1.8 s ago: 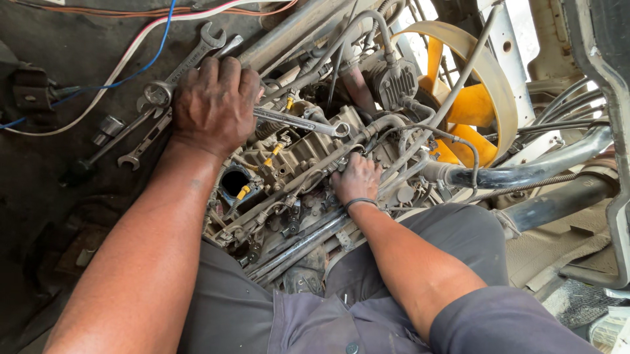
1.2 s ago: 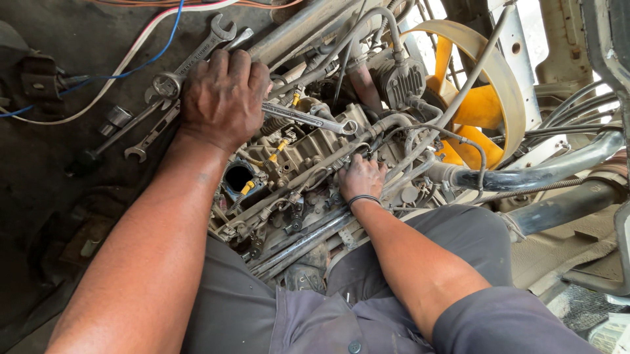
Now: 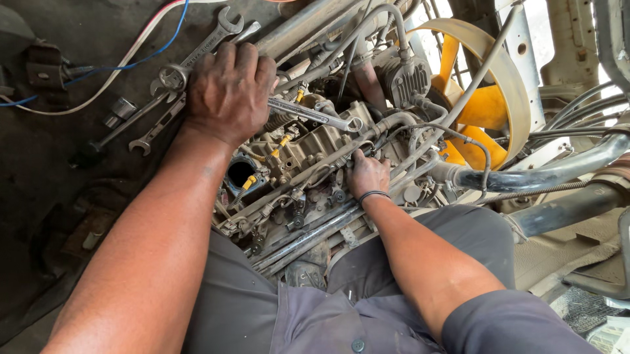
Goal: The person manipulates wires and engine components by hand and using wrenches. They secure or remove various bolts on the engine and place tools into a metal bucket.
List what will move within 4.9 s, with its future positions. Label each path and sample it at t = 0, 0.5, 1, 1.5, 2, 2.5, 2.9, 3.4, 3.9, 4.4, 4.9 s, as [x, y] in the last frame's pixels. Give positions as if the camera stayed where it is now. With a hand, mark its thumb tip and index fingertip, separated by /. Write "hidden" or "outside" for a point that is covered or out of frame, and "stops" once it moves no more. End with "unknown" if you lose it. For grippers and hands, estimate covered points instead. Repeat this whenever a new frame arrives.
long silver ring wrench: [273, 103] [275, 101] [273, 99] [269, 99] [270, 99] [268, 96] [270, 99] [266, 98] [270, 94] [274, 91] [344, 196]
small metal bolt: hidden hidden hidden hidden hidden [365, 145] hidden hidden hidden hidden [366, 242]
left hand: [272, 70]/[255, 62] [264, 70]/[257, 60] [263, 67]/[255, 59] [262, 67]/[254, 56] [260, 68]/[253, 57] [255, 64]/[251, 50] [261, 70]/[254, 56] [262, 67]/[251, 57] [265, 69]/[254, 57] [265, 93]/[257, 71] [365, 242]/[361, 241]
right hand: [349, 168]/[356, 160] [346, 167]/[353, 163] [347, 170]/[354, 159] [352, 173]/[354, 169] [347, 176]/[353, 165] [372, 152]/[369, 141] [358, 163]/[357, 157] [349, 160]/[351, 159] [353, 154]/[357, 150] [393, 204]/[391, 204] [370, 237]/[367, 241]

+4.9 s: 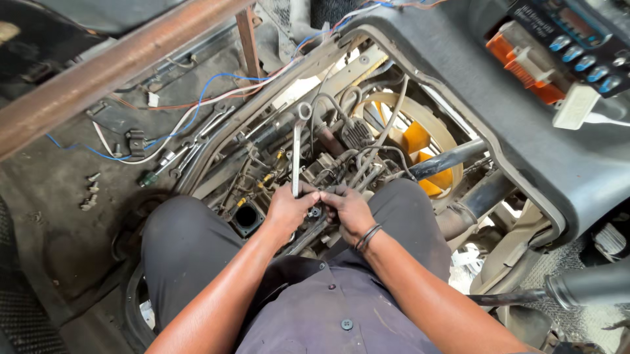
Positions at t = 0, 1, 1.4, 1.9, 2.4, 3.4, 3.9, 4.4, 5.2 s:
long silver ring wrench: [296, 167] [289, 179] [286, 180] [287, 182] [292, 181] [320, 191] [317, 189] [310, 183] [254, 179]
left hand: [318, 196]/[317, 198] [311, 201]/[310, 204] [310, 202]/[308, 202] [311, 206]/[311, 201] [315, 207]/[313, 200] [319, 212]/[312, 207] [319, 210]/[314, 203] [318, 209]/[313, 201] [270, 180]/[268, 185]
right hand: [321, 193]/[322, 198] [319, 217]/[321, 200] [323, 210]/[317, 201] [321, 208]/[315, 202] [326, 203]/[324, 199] [323, 203]/[321, 205] [325, 199]/[322, 203] [323, 203]/[318, 200] [331, 197]/[328, 201]

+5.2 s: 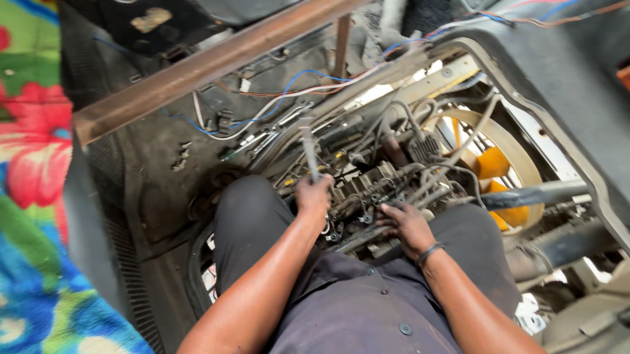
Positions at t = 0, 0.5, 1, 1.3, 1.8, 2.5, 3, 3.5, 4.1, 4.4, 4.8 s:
long silver ring wrench: [314, 172] [202, 151] [190, 148] [185, 149] [307, 158] [369, 193] [372, 191] [369, 186] [374, 183] [377, 188] [380, 193]
bunch of loose bolts: [181, 157] [181, 157] [181, 157] [181, 157] [181, 157] [167, 165] [173, 152] [176, 153] [154, 139] [157, 127] [160, 110]
left hand: [329, 176]/[325, 181] [215, 138]/[217, 142] [196, 131]/[196, 135] [192, 133]/[195, 138] [316, 154]/[322, 161] [194, 155]/[192, 161] [187, 148]/[188, 150] [195, 156]/[182, 149] [170, 136]/[161, 138] [174, 99]/[167, 101] [185, 92]/[178, 95]
right hand: [385, 205]/[380, 208] [382, 218]/[381, 223] [379, 222]/[379, 226] [375, 222]/[377, 227] [376, 208]/[383, 180] [373, 224]/[379, 228] [375, 221]/[379, 225] [373, 217]/[378, 221] [376, 213]/[380, 218] [377, 220]/[382, 228] [383, 223]/[387, 230]

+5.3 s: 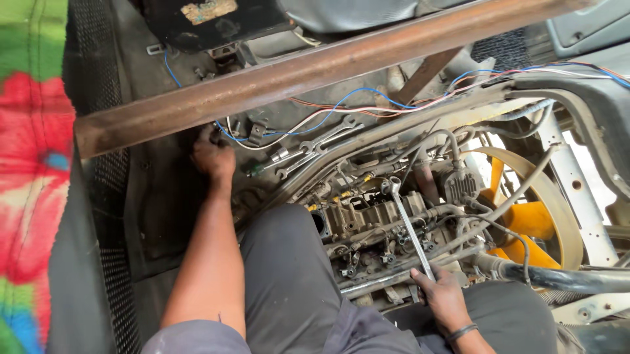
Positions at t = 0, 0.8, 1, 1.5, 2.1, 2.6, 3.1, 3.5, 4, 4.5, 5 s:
long silver ring wrench: [411, 233] [416, 236] [419, 236] [417, 233] [418, 234] [418, 233] [418, 235] [417, 234] [417, 234] [420, 233] [424, 233]
left hand: [220, 138]/[212, 125] [209, 91]/[194, 86] [205, 83]/[189, 76] [239, 121]/[223, 100] [211, 91]/[191, 79] [273, 131]/[254, 122] [269, 125]/[253, 116] [267, 130]/[250, 107] [265, 124]/[250, 104] [256, 117]/[241, 96] [195, 77]/[197, 78]

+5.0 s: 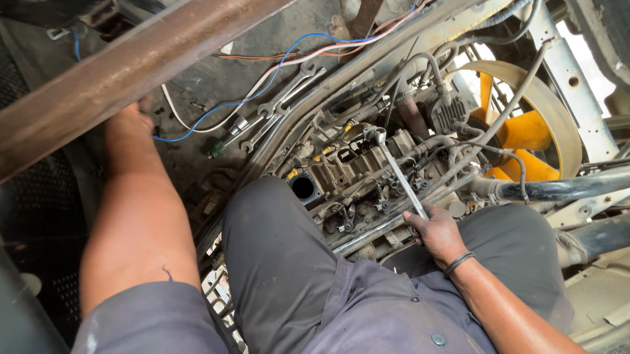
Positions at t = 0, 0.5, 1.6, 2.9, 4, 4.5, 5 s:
long silver ring wrench: [404, 180] [405, 178] [391, 182] hidden [248, 75] stops
left hand: [119, 66]/[124, 67] [146, 67]/[126, 65] [216, 126]/[210, 122] [262, 54]/[258, 53] [276, 24]/outside [277, 28]/outside [270, 34]/outside
right hand: [404, 213]/[407, 220] [407, 213]/[410, 220] [390, 216]/[392, 217] [506, 245]/[510, 230] outside outside outside

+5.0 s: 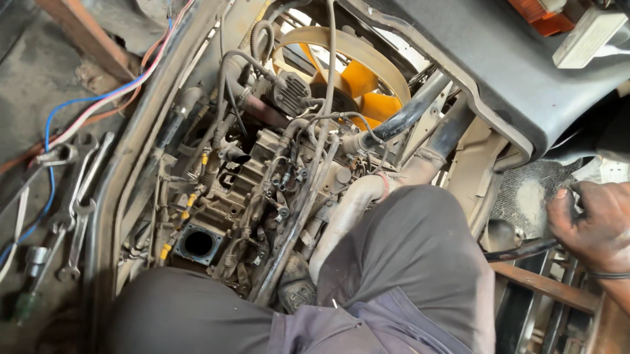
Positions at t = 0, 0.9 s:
left hand: [59, 99]/[18, 52] [45, 115]/outside
right hand: [563, 197]/[574, 204] [485, 184]/[502, 170]

